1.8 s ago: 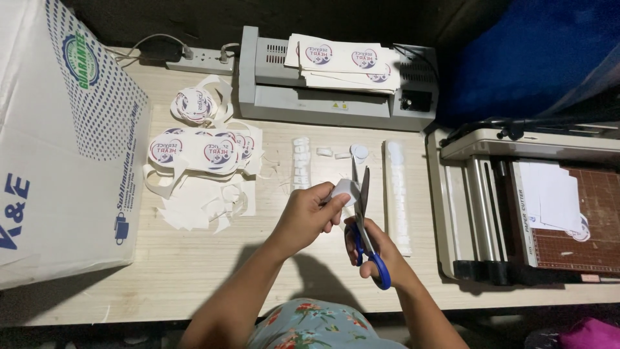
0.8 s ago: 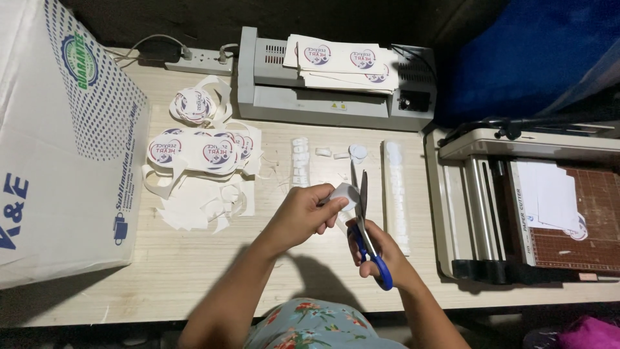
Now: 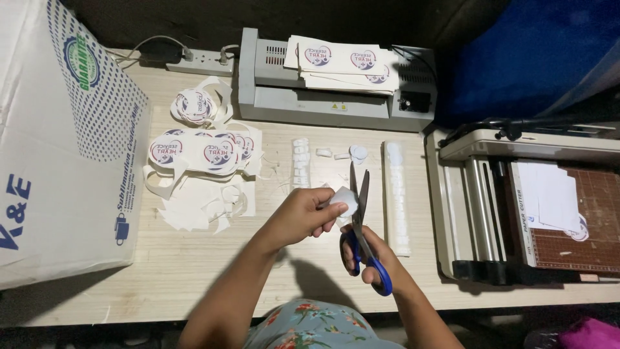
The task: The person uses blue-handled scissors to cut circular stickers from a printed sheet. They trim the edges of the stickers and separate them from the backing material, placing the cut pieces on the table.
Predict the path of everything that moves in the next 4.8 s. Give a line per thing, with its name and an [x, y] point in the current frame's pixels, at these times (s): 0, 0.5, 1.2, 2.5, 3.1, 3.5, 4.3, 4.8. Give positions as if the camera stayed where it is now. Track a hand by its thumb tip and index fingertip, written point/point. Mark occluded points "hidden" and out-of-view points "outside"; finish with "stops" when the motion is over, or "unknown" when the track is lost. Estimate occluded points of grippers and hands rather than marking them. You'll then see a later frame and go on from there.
blue-handled scissors: [357, 228] [360, 229] [364, 235] [364, 203] [354, 218] [352, 230] stops
small white round sticker piece: [344, 202] [343, 203] [339, 205] [335, 217] [333, 199] stops
left hand: [344, 206]/[339, 219] [344, 209]/[331, 223] [338, 215]/[324, 228] [336, 231]/[321, 233] [334, 200]/[342, 188] [336, 201]/[341, 201] [333, 199]/[333, 204] [335, 199]/[335, 203]
right hand: [371, 277]/[340, 229] [369, 281]/[343, 229] [371, 287]/[350, 233] [341, 228]/[349, 198] [363, 272]/[336, 216] [371, 291]/[332, 226] [365, 284]/[332, 226] [360, 283]/[329, 228]

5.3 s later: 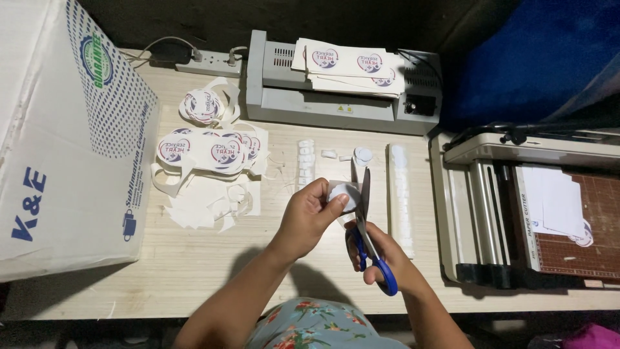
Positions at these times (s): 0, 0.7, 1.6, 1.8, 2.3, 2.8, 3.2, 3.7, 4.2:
left hand: [345, 198]/[343, 204] [347, 203]/[342, 208] [343, 202]/[344, 204] [344, 206]/[330, 210] [345, 203]/[336, 208] [350, 196]/[352, 207] [350, 202]/[348, 214] [345, 205]/[339, 219] [347, 207]/[340, 222]
right hand: [372, 279]/[345, 229] [374, 280]/[342, 230] [379, 285]/[351, 233] [382, 286]/[352, 233] [374, 282]/[347, 234] [360, 272]/[344, 224] [367, 277]/[347, 226] [372, 283]/[350, 231] [376, 283]/[344, 232]

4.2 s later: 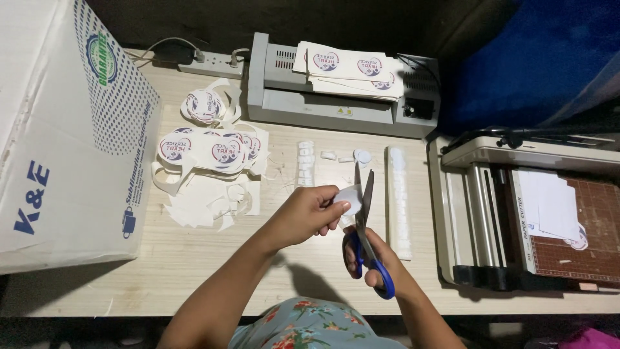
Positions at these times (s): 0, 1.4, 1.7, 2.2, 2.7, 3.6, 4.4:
left hand: [348, 204]/[341, 219] [349, 209]/[337, 221] [350, 206]/[335, 219] [352, 203]/[340, 218] [352, 203]/[345, 218] [357, 199]/[359, 209] [359, 205]/[360, 217]
right hand: [376, 279]/[344, 230] [391, 288]/[354, 234] [389, 288]/[353, 237] [378, 280]/[350, 237] [373, 279]/[349, 235] [364, 278]/[347, 227] [375, 282]/[354, 230]

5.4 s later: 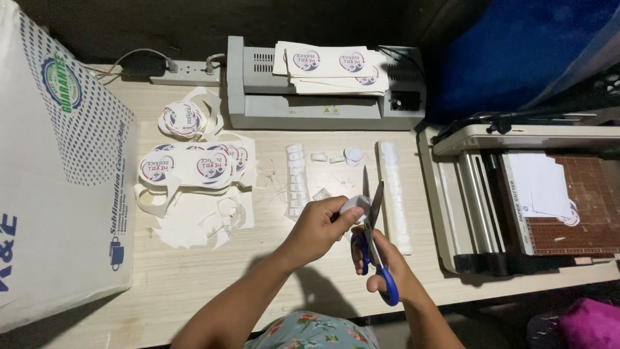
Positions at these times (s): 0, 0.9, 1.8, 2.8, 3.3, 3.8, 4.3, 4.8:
blue-handled scissors: [369, 235] [382, 228] [345, 237] [360, 219] [361, 227] [364, 234] [361, 232] [356, 226]
small white round sticker piece: [356, 207] [360, 204] [326, 213] [342, 199] [341, 207] [339, 211] [343, 214] [339, 207]
left hand: [360, 212]/[354, 226] [365, 210]/[361, 224] [330, 217]/[328, 231] [348, 201]/[345, 215] [345, 213]/[341, 225] [343, 221]/[341, 229] [347, 219]/[339, 229] [343, 211]/[334, 223]
right hand: [374, 287]/[350, 228] [403, 281]/[362, 226] [354, 293]/[326, 232] [375, 269]/[342, 219] [381, 280]/[343, 226] [385, 284]/[347, 231] [384, 286]/[341, 234] [370, 276]/[338, 227]

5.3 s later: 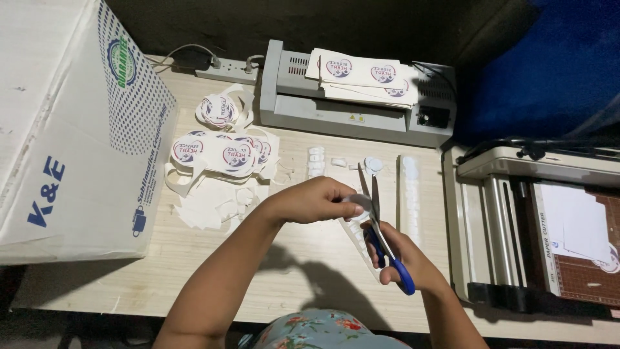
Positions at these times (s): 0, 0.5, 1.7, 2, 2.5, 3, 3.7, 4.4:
blue-handled scissors: [377, 228] [378, 234] [357, 231] [354, 230] [348, 231] [345, 231] [347, 233] [352, 239]
small white round sticker piece: [357, 204] [355, 204] [337, 200] [337, 200] [337, 203] [336, 203] [332, 202] [333, 207]
left hand: [359, 212]/[352, 219] [357, 215]/[348, 224] [339, 208]/[329, 212] [333, 200]/[337, 195] [337, 204]/[338, 211] [334, 203]/[336, 210] [332, 202]/[333, 208] [333, 208]/[331, 216]
right hand: [389, 281]/[361, 228] [383, 282]/[364, 232] [357, 279]/[345, 231] [344, 278]/[343, 230] [340, 283]/[332, 224] [337, 283]/[330, 227] [336, 283]/[334, 232] [343, 294]/[339, 238]

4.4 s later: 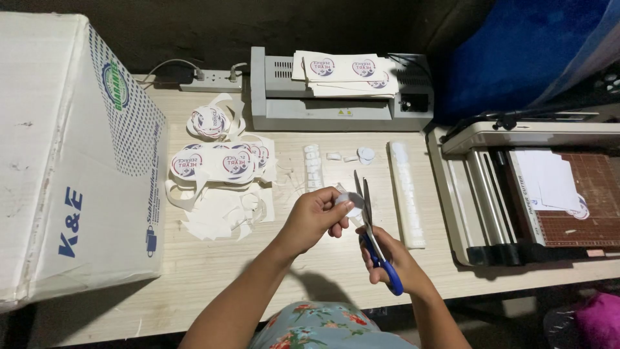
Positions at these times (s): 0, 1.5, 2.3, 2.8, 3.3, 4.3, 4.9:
blue-handled scissors: [370, 231] [382, 150] [361, 202] [365, 195] [378, 182] [387, 172] [335, 191]
small white round sticker piece: [350, 204] [365, 160] stops
translucent strip with white letters: [363, 223] [363, 223] [363, 223] [344, 210] [336, 210] [322, 182] [297, 150]
left hand: [349, 205]/[348, 212] [311, 224]/[312, 220] [340, 225]/[338, 225] [354, 201]/[339, 187] [339, 194]/[345, 193] [344, 185]/[343, 173] [323, 146]/[322, 140]
right hand: [373, 283]/[355, 232] [377, 164]/[383, 153] [363, 217]/[367, 200] [348, 212]/[360, 196] [356, 197]/[370, 178] [361, 180]/[375, 164] [330, 228]/[322, 193]

